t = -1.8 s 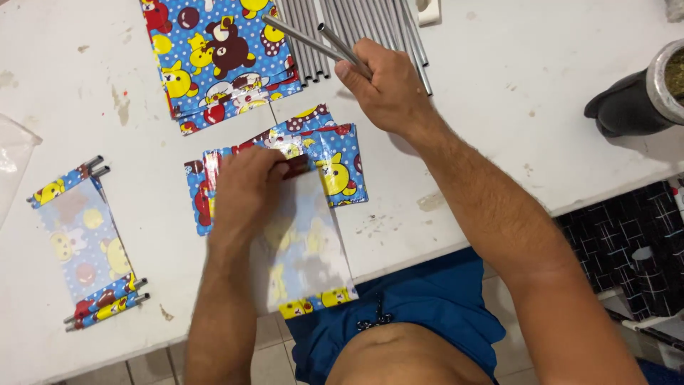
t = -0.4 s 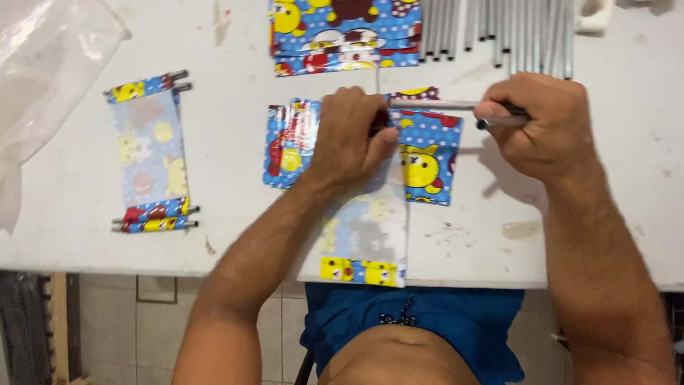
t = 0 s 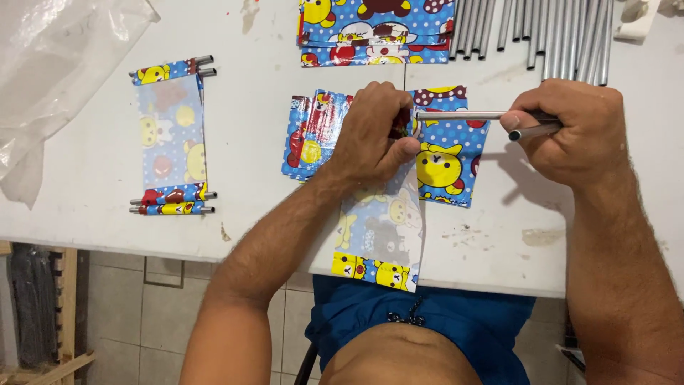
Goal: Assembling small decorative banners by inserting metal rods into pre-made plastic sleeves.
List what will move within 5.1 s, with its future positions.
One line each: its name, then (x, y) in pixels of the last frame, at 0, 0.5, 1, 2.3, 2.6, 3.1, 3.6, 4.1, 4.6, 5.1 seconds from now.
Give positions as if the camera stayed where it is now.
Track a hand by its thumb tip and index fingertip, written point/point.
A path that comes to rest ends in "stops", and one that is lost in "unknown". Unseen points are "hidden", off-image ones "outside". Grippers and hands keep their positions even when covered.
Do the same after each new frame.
blue cartoon-print plastic sleeve: (383, 205) (380, 207) (380, 209) (394, 197) (393, 200) (382, 208) (386, 202) (383, 212) (385, 215) (401, 212)
silver metal rod: (476, 115) (473, 117) (483, 121) (474, 110) (484, 112) (476, 123) (475, 119) (477, 125) (471, 135) (458, 140)
silver metal rod: (540, 129) (541, 132) (521, 125) (528, 118) (555, 115) (549, 119) (523, 129) (512, 130) (496, 139) (487, 138)
left hand: (415, 139)/(410, 115) (410, 139)/(411, 120) (405, 119)/(408, 125) (398, 119)/(408, 90) (390, 119)/(410, 90) (386, 127)/(420, 101) (412, 128)/(422, 99) (402, 124)/(412, 99) (415, 136)/(433, 117) (412, 135)/(417, 125)
right hand: (503, 118)/(516, 120) (497, 113)/(515, 113) (504, 111)/(506, 120) (503, 104)/(508, 108) (502, 112)/(521, 105) (495, 128)/(510, 112) (518, 117)/(510, 110) (493, 129)/(498, 121) (473, 136)/(479, 129) (470, 129)/(461, 125)

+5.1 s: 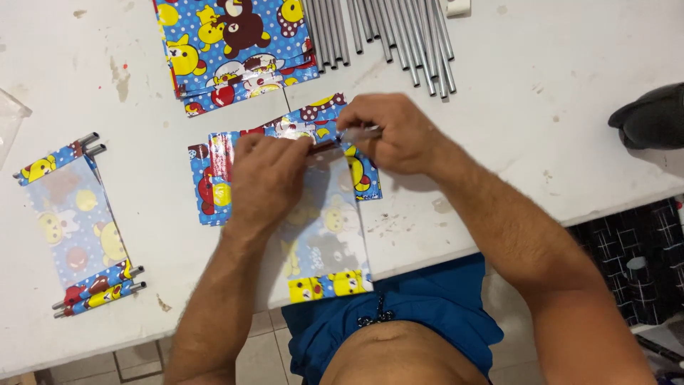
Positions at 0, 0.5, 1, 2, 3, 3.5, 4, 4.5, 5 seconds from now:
blue cartoon-print plastic sleeve: (321, 222) (325, 196) (323, 191) (314, 158) (310, 153) (300, 149) (298, 151) (302, 153) (314, 150)
silver metal rod: (326, 147) (317, 120) (311, 114) (309, 83) stops
silver metal rod: (366, 134) (366, 100) (354, 109) (375, 88) (375, 120) (404, 206) (395, 205) (388, 203) (371, 212)
left hand: (305, 150)/(307, 139) (276, 138)/(273, 128) (264, 126)/(267, 119) (362, 240)/(359, 211) (356, 221)/(350, 216) (348, 205)/(342, 203) (347, 202)/(344, 201) (347, 200)/(344, 201) (356, 202)/(357, 200)
right hand: (347, 130)/(340, 129) (353, 106)/(364, 107) (356, 111)/(354, 113) (392, 90)/(390, 99) (398, 126)/(390, 125) (417, 208)/(411, 197) (416, 205)/(409, 194) (411, 206)/(404, 195) (380, 209)/(380, 202)

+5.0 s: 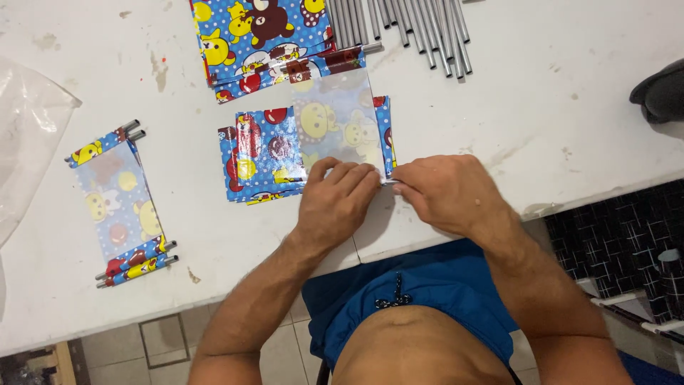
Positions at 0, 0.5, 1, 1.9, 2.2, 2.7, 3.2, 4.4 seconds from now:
blue cartoon-print plastic sleeve: (337, 120) (346, 119) (350, 119) (71, 132) (49, 154) (112, 201) stops
silver metal rod: (389, 182) (406, 165) (374, 165) hidden hidden (130, 256) stops
left hand: (374, 178)/(376, 176) (348, 172)/(350, 166) (357, 172)/(357, 165) outside outside (231, 191)/(241, 185) (341, 16)/outside (411, 55)/(413, 7)
right hand: (398, 184)/(398, 178) (426, 163)/(423, 153) (383, 187)/(387, 138) (407, 180)/(413, 151) (403, 181)/(413, 149) (399, 177)/(408, 149) (397, 79)/(403, 78) (434, 46)/(410, 48)

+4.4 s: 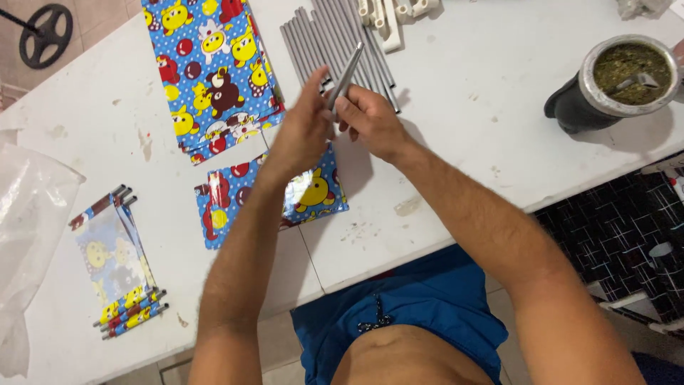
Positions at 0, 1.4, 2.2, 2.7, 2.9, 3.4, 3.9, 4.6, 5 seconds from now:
blue cartoon-print plastic sleeve: (291, 192) (271, 181) (299, 222) (306, 223) (302, 226) (306, 225) (307, 226) (305, 228) (291, 221)
silver metal rod: (342, 81) (365, 66) (326, 86) (326, 135) (327, 136) (344, 143) (340, 143) (319, 160) (309, 150)
silver metal rod: (348, 73) (370, 67) (336, 85) (311, 133) (313, 134) (336, 141) (332, 139) (303, 158) (321, 139)
left hand: (327, 106)/(322, 68) (296, 198)/(296, 198) (259, 175)/(258, 164) (296, 168)/(298, 145) (291, 166)/(298, 150) (292, 172)/(300, 152) (290, 171)/(299, 154) (293, 164)/(299, 156) (271, 164)/(268, 156)
right hand: (338, 99)/(326, 100) (361, 78)/(354, 92) (342, 105)/(337, 109) (331, 139)/(323, 131) (333, 139)/(326, 131) (365, 128)/(350, 133) (363, 127)/(347, 130) (327, 145)/(318, 152) (336, 144)/(334, 136)

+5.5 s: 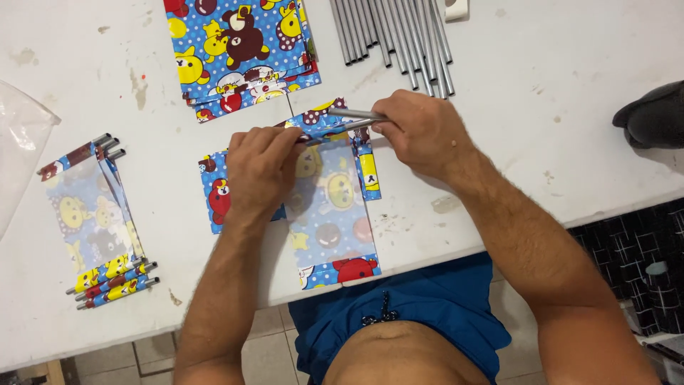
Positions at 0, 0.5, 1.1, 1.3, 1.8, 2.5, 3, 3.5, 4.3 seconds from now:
blue cartoon-print plastic sleeve: (327, 206) (335, 202) (315, 157) (315, 162) (311, 163) (313, 144) (314, 144) (315, 147) (312, 137)
silver metal rod: (344, 128) (334, 125) (307, 89) (301, 85) stops
silver metal rod: (361, 114) (364, 106) (378, 94) (375, 100) (367, 110) (369, 191) (362, 206) (368, 197) (383, 176)
left hand: (302, 142)/(301, 132) (295, 141)/(297, 128) (326, 189)/(312, 208) (363, 234)/(354, 217) (353, 226)/(349, 215) (345, 213)/(345, 200) (350, 226)/(338, 201) (354, 224)/(336, 212) (331, 203)/(320, 206)
right hand: (372, 127)/(375, 120) (371, 118)/(372, 112) (380, 112)/(386, 104) (373, 115)/(383, 106) (370, 127)/(377, 112) (375, 200)/(369, 190) (368, 189)/(352, 194) (371, 215)/(364, 196) (396, 170)/(386, 167)

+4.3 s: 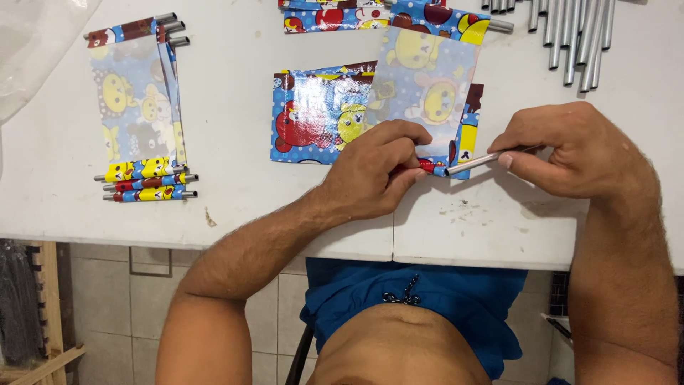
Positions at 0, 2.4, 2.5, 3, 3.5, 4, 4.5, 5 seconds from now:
blue cartoon-print plastic sleeve: (424, 90) hidden hidden (128, 125) stops
blue cartoon-print plastic sleeve: (353, 118) (353, 118) (353, 118) (353, 118) (353, 118) (353, 118) (353, 118) (378, 137)
silver metal rod: (486, 159) hidden hidden (152, 190) stops
pair of silver metal rods: hidden hidden hidden hidden hidden outside (628, 51) (594, 62)
right hand: (503, 157)/(489, 150) (470, 133)/(481, 116) (470, 139)/(481, 124) (453, 125)/(458, 113) (485, 108)/(490, 103) (523, 77)/(514, 80) (615, 48)/(572, 64) (588, 51)/(556, 67)

